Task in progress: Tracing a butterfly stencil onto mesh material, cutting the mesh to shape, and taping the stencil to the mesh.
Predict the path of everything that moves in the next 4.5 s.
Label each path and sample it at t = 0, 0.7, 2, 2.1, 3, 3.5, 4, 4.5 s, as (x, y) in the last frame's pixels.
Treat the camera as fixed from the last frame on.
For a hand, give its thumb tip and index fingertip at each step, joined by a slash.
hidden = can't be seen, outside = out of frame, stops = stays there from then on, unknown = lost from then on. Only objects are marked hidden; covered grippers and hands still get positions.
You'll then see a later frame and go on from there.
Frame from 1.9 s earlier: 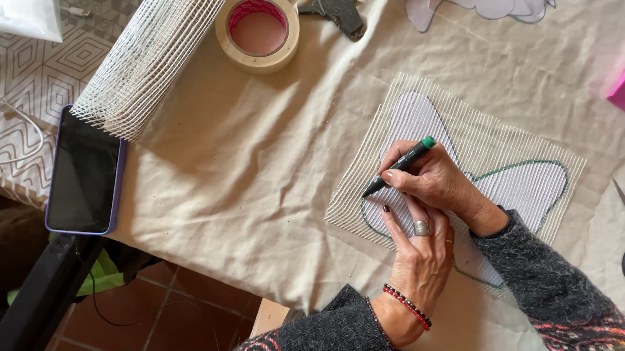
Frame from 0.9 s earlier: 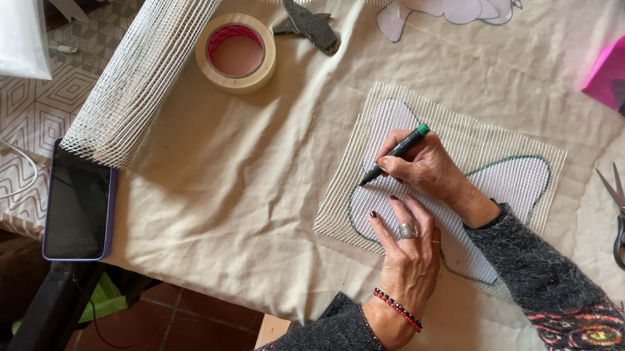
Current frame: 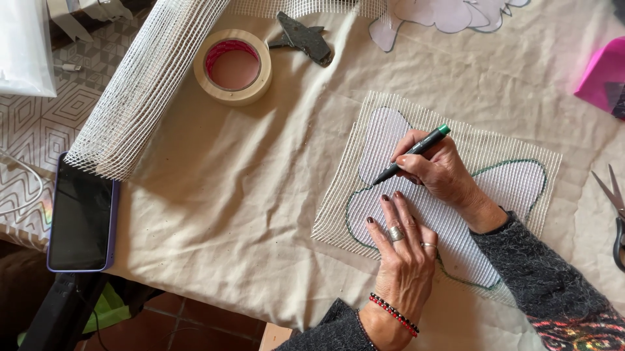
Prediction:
black marker with green end: (410, 155) (403, 155) (390, 147) (390, 146) (402, 124) (406, 116) (411, 103) (420, 98)
right hand: (401, 160)/(398, 163) (390, 161)/(389, 164) (377, 153)/(381, 158) (378, 151)/(380, 156) (390, 125)/(389, 130) (396, 115)/(393, 122) (403, 101)/(399, 107) (413, 97)/(406, 100)

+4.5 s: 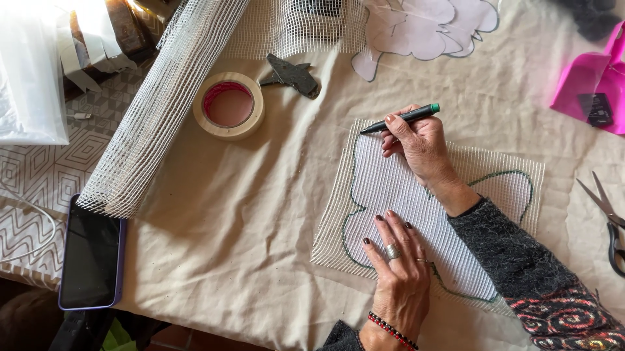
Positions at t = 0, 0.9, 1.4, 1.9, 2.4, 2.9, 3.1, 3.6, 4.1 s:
black marker with green end: (400, 119) (405, 122) (417, 124) (428, 135) (424, 136) (418, 130) (415, 130) (419, 131) (432, 136)
left hand: (421, 263)/(404, 225) (421, 266)/(406, 225) (421, 266)/(405, 226) (420, 258)/(404, 225) (398, 226)/(378, 157) stops
right hand: (394, 118)/(388, 122) (396, 121)/(393, 126) (409, 122)/(403, 124) (416, 134)/(407, 117) (412, 136)/(411, 107) (410, 127)/(407, 129) (406, 128)/(405, 129) (411, 128)/(408, 132) (422, 133)/(419, 137)

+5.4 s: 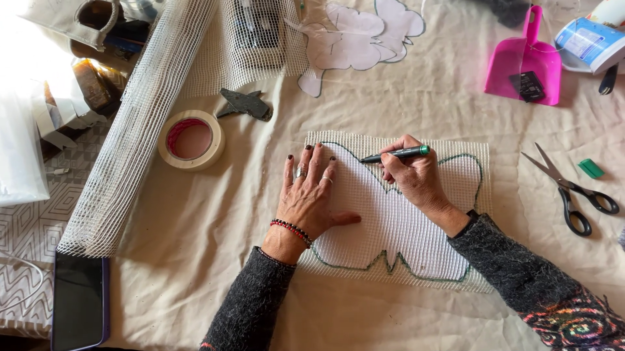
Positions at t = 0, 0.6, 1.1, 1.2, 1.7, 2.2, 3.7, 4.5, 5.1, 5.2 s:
black marker with green end: (394, 155) (409, 166) (416, 174) (417, 176) (423, 183) (428, 180) (433, 177) (546, 167) (601, 155) (610, 148)
left hand: (358, 221)/(330, 162) (359, 220)/(330, 162) (359, 221)/(330, 161) (359, 221)/(330, 161) (359, 221)/(332, 160) (360, 221)/(331, 161) (359, 219)/(332, 159) (350, 218)/(321, 157) (374, 201)/(376, 173) (389, 205)/(392, 182)
right hand: (386, 154)/(384, 156) (401, 165)/(399, 168) (408, 174)/(406, 176) (410, 176)/(407, 179) (414, 182)/(413, 185) (421, 177)/(418, 183) (425, 172)/(427, 185) (510, 188)/(531, 159) (574, 171)/(583, 168) (577, 174)/(588, 170)

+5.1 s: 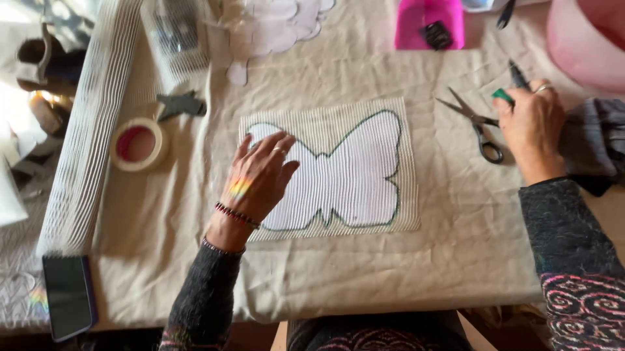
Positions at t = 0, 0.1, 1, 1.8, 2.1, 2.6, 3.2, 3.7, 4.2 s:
black marker with green end: (521, 83) (518, 73) (394, 137) (374, 145) (373, 146) (373, 140) (429, 125) (444, 128) (444, 128)
green marker cap: (502, 96) (493, 91) (335, 124) (355, 140) (356, 142) (351, 130) (417, 106) (426, 103) (426, 103)
rectangular white mesh sheet: (327, 172) (327, 172) (327, 172) (327, 172) (327, 172) (327, 172) (327, 172) (325, 188) (327, 181)
left hand: (297, 164)/(293, 139) (308, 165)/(307, 144) (324, 123)/(329, 113) (346, 139)/(348, 127) (348, 141)/(351, 128) (350, 139)/(347, 117) (271, 187)/(219, 170) (274, 189)/(231, 176) (275, 187)/(233, 173)
right hand: (498, 103)/(505, 98) (491, 105)/(499, 99) (398, 141)/(403, 126) (378, 151)/(381, 137) (378, 155)/(383, 143) (372, 146)/(378, 134) (413, 146)/(419, 128) (385, 166)/(410, 125) (400, 138)/(403, 133)

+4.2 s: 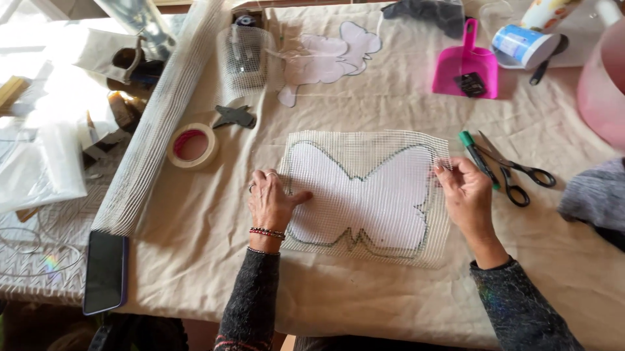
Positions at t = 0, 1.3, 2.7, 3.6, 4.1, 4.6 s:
rectangular white mesh sheet: (363, 196) (359, 195) (360, 102) (377, 156) (372, 141) (356, 121)
left hand: (311, 195)/(275, 177) (310, 193)/(275, 178) (180, 195)/(237, 167) (279, 170)/(290, 160) (286, 168)/(279, 168) (267, 158)/(261, 156)
right hand: (437, 168)/(439, 164) (419, 163)/(429, 158) (466, 79)/(464, 75) (454, 115)/(452, 110) (454, 109)/(454, 107) (440, 122)/(450, 104)

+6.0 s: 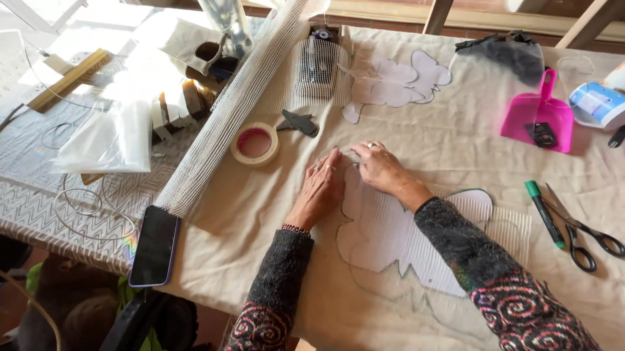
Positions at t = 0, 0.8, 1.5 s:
right hand: (359, 164)/(352, 151) (362, 181)/(356, 178) (377, 181)/(372, 179)

